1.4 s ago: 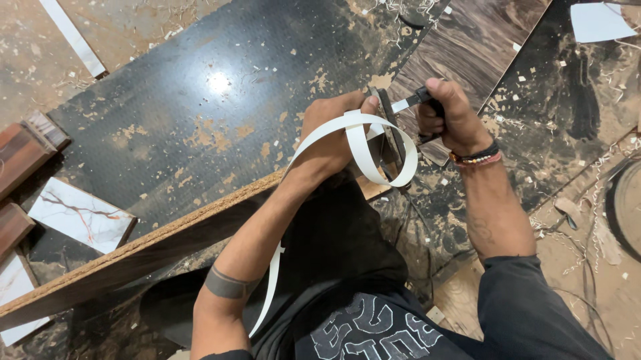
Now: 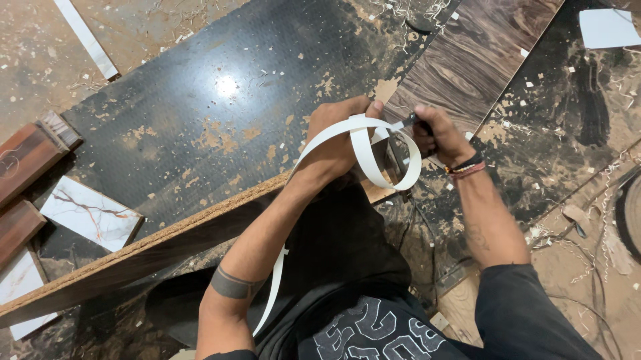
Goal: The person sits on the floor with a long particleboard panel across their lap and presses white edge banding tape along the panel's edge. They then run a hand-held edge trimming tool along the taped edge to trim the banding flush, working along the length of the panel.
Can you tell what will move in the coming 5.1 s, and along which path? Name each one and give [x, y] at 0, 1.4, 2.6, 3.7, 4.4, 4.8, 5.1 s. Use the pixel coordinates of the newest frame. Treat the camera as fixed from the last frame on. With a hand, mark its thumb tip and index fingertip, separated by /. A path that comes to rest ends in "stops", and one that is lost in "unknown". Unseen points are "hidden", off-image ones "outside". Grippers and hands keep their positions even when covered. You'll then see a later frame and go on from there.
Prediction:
long dark laminated particleboard panel: [190, 238] [199, 236] [247, 214] [235, 220] [239, 217] [250, 217] [238, 220]
metal clothes iron with black handle: [403, 145] [407, 139] [391, 190] stops
right hand: [420, 108]/[427, 131] [426, 106]/[435, 129] [390, 130]/[369, 136] [388, 103]/[380, 104] [408, 142]/[383, 97] [381, 130]/[359, 119] [394, 130]/[370, 121]

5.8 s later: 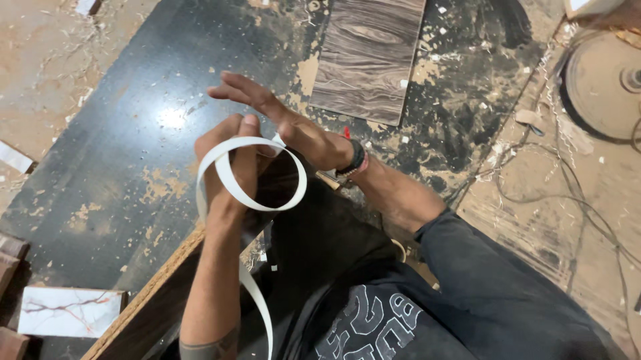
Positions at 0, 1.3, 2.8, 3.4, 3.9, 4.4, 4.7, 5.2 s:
long dark laminated particleboard panel: [170, 280] [114, 357] [124, 328] [98, 351] [115, 330] [161, 310] [157, 317] [152, 322]
white edge banding strip: [215, 154] [238, 162] [214, 146] [193, 278] [179, 303] [209, 273] [178, 279] [230, 270]
left hand: [249, 119]/[260, 147] [276, 115]/[283, 122] [251, 106]/[262, 119] [177, 250]/[120, 221] outside [169, 313]/[150, 324] outside/[103, 358] outside
right hand: [290, 135]/[234, 81] [299, 89]/[265, 103] [289, 96]/[233, 54] [290, 156]/[274, 128] [247, 145]/[237, 123] [269, 130]/[259, 112] [261, 142]/[248, 129] [252, 147]/[241, 139]

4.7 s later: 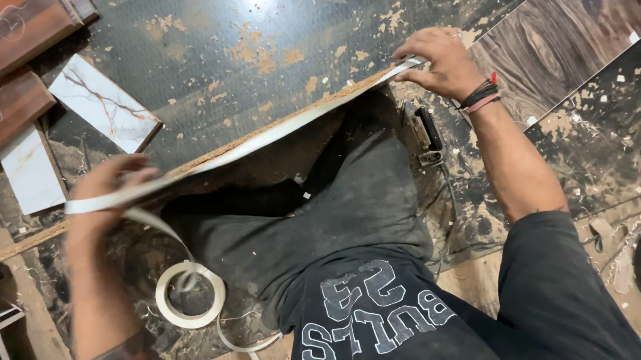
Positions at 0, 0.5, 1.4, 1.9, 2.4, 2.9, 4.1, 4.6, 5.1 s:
long dark laminated particleboard panel: [205, 166] [197, 167] [191, 172] [188, 173] [200, 177] [189, 174] [186, 165] [201, 155] [213, 150]
white edge banding strip: [245, 148] [286, 171] [326, 152] [321, 153] [264, 132] [213, 128] [250, 122] [286, 98] [317, 82]
left hand: [145, 177]/[138, 165] [165, 291]/[157, 295] [313, 175]/[300, 146] [329, 163]/[323, 141] [218, 169]/[210, 152] [117, 158]/[115, 156] [76, 197]/[56, 190] [350, 88]/[344, 71] [342, 79]/[336, 76]
right hand: [400, 80]/[400, 59] [390, 78]/[386, 63] [385, 81]/[383, 65] [384, 80]/[386, 65] [384, 83]/[381, 64] [381, 82]/[384, 66] [371, 67]/[372, 56] [366, 68]/[369, 57] [420, 105]/[435, 105]

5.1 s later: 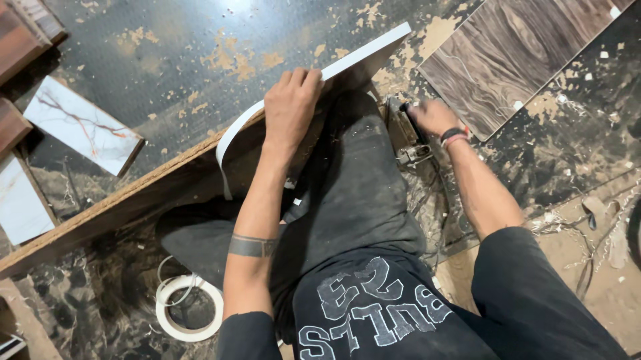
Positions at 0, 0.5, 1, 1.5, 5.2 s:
long dark laminated particleboard panel: [195, 168] [184, 168] [186, 170] [170, 176] [169, 181]
white edge banding strip: [295, 88] [294, 82] [288, 86] [277, 93] [234, 124]
metal clothes iron with black handle: [406, 130] [427, 104] [436, 23] hidden [294, 88]
left hand: [321, 83]/[314, 80] [318, 77]/[313, 68] [316, 79]/[307, 71] [309, 85]/[298, 80] [202, 151]/[194, 143]
right hand: [405, 100]/[421, 99] [433, 70]/[436, 83] outside unknown

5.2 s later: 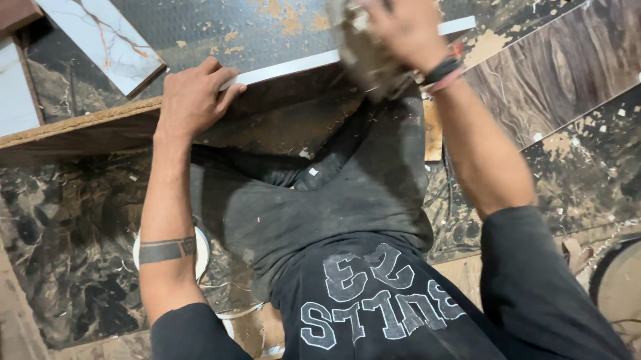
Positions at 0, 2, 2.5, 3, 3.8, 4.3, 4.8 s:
white edge banding strip: [280, 70] [278, 72] [268, 72] [268, 72] [267, 72] [286, 69] [287, 70]
metal clothes iron with black handle: [366, 45] hidden [298, 57] [293, 59] [294, 55] [426, 31] hidden
left hand: [243, 87]/[235, 76] [237, 91]/[232, 82] [300, 136]/[312, 118] [510, 328]/[560, 338] [260, 83]/[254, 80] [256, 85]/[250, 82] [255, 85]/[250, 81]

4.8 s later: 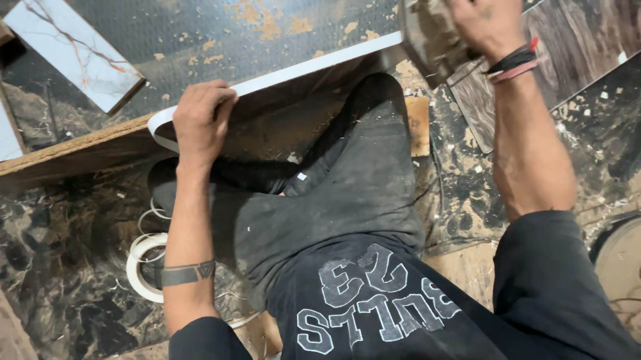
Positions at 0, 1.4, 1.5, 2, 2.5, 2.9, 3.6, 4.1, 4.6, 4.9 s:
long dark laminated particleboard panel: [185, 122] [196, 116] [199, 115] [199, 115] [174, 121] [174, 124] [176, 127] [177, 122] [179, 122] [181, 114]
white edge banding strip: [265, 81] [280, 75] [283, 75] [284, 74] [270, 77] [254, 85] [263, 84] [266, 80] [294, 71] [262, 75]
metal clothes iron with black handle: hidden [481, 48] [461, 67] [418, 111] stops
left hand: [235, 98]/[229, 95] [233, 98]/[229, 93] [232, 98]/[230, 94] [234, 98]/[229, 93] [237, 97]/[232, 92] [234, 99]/[225, 94] [237, 101]/[227, 100] [230, 99]/[221, 96] [231, 101]/[223, 90] [215, 106]/[208, 82]

